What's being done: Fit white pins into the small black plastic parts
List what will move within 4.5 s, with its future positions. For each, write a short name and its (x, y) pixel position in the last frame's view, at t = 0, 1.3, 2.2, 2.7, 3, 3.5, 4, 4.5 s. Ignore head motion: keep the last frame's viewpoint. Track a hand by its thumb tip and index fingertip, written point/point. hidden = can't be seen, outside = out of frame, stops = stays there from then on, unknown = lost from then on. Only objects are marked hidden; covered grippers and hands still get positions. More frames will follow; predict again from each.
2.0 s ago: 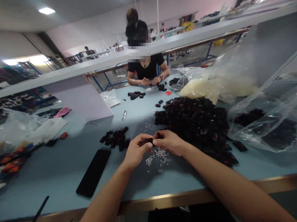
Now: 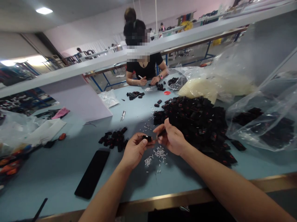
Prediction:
thin black hand tool: (161, 133) (163, 130) (164, 131) (164, 132) (163, 132) (163, 131) (158, 139) (168, 125)
left hand: (148, 139)/(146, 138) (151, 142)/(150, 140) (150, 142)/(150, 140) (150, 142)/(150, 140) (151, 142)/(150, 141) (149, 140)/(147, 136) (146, 137)/(148, 134) (144, 135)/(146, 136)
right hand: (165, 118)/(156, 132) (154, 135)/(154, 136) (153, 135)/(154, 135) (154, 136)/(154, 138) (153, 136)/(154, 138) (153, 132)/(151, 132) (149, 140)/(151, 142) (159, 123)/(160, 127)

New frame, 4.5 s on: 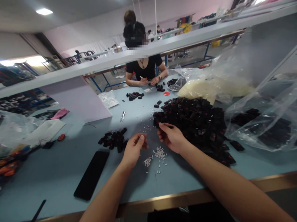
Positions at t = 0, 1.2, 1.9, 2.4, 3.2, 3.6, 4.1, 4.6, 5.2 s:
thin black hand tool: (168, 126) (171, 127) (155, 147) (154, 150) (161, 132) (161, 133) (159, 134) (158, 136) (158, 137)
small black plastic part: hidden hidden hidden (141, 136) (146, 139) (146, 140) (148, 140) (148, 140) (149, 143)
left hand: (143, 136)/(146, 136) (126, 135)/(128, 132) (128, 137)/(130, 134) (142, 138)/(143, 130) (147, 141)/(146, 133) (149, 141)/(147, 135) (149, 142)/(147, 136) (150, 142)/(148, 137) (152, 145)/(150, 139)
right hand: (159, 123)/(159, 128) (165, 119)/(156, 126) (154, 152)/(154, 149) (155, 152)/(155, 150) (154, 134)/(154, 134) (152, 134)/(154, 136) (151, 137)/(152, 138) (150, 139)/(151, 140) (149, 144)/(153, 142)

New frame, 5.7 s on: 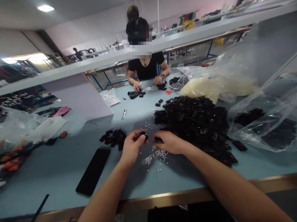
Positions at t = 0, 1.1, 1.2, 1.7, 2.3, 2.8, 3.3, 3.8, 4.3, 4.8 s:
thin black hand tool: (158, 141) (156, 148) (156, 147) (157, 142) (162, 130) (159, 133) (161, 136) (161, 133) (163, 131) (162, 129)
small black plastic part: (144, 136) (145, 136) (145, 136) (145, 136) (147, 138) (150, 139) (151, 142) (148, 139) stops
left hand: (145, 136)/(144, 131) (146, 136)/(145, 132) (146, 136)/(145, 132) (146, 136)/(145, 132) (148, 138)/(147, 133) (151, 141)/(149, 135) (154, 145)/(152, 138) (148, 140)/(148, 133) (148, 139)/(146, 135) (147, 138)/(147, 134)
right hand: (154, 147)/(154, 143) (157, 151)/(158, 149) (157, 151)/(158, 149) (157, 146)/(156, 146) (153, 135)/(154, 135) (152, 138)/(153, 139) (153, 145)/(157, 142) (153, 138)/(158, 139) (155, 132)/(159, 136) (155, 131)/(159, 136)

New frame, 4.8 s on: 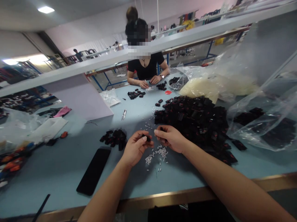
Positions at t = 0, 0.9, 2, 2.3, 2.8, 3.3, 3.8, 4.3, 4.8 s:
right hand: (155, 131)/(159, 136) (159, 122)/(156, 132) (155, 131)/(157, 133) stops

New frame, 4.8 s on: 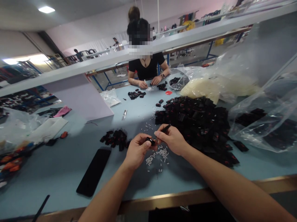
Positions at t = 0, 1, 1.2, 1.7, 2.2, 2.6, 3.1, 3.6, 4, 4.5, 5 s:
thin black hand tool: (165, 129) (166, 127) (166, 128) (165, 129) (165, 130) (165, 130) (160, 136) (172, 119) (171, 125) (166, 131) (165, 132)
left hand: (151, 142)/(151, 139) (152, 142)/(151, 138) (152, 142)/(151, 139) (152, 143)/(152, 140) (153, 143)/(152, 140) (152, 142)/(152, 139) (148, 138)/(147, 135) (146, 135)/(146, 134) (146, 134)/(146, 136) (150, 137)/(149, 135) (150, 137)/(149, 140)
right hand: (154, 132)/(158, 135) (156, 130)/(159, 134) (155, 130)/(159, 134) (154, 132)/(158, 135) (154, 134)/(158, 137) (154, 134)/(157, 137) (151, 137)/(150, 137) (170, 116)/(167, 116) (161, 123)/(160, 124) (157, 126)/(153, 132) (155, 129)/(152, 135)

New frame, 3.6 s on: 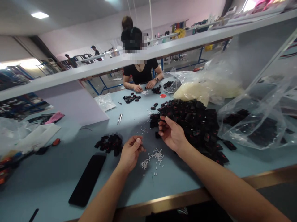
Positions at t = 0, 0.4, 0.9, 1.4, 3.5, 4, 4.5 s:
thin black hand tool: (165, 123) (164, 128) (160, 134) (159, 135) hidden (147, 146) (148, 152)
right hand: (163, 120)/(161, 120) (155, 127)/(154, 128) (151, 130)/(148, 136) (150, 133)/(147, 139) unknown

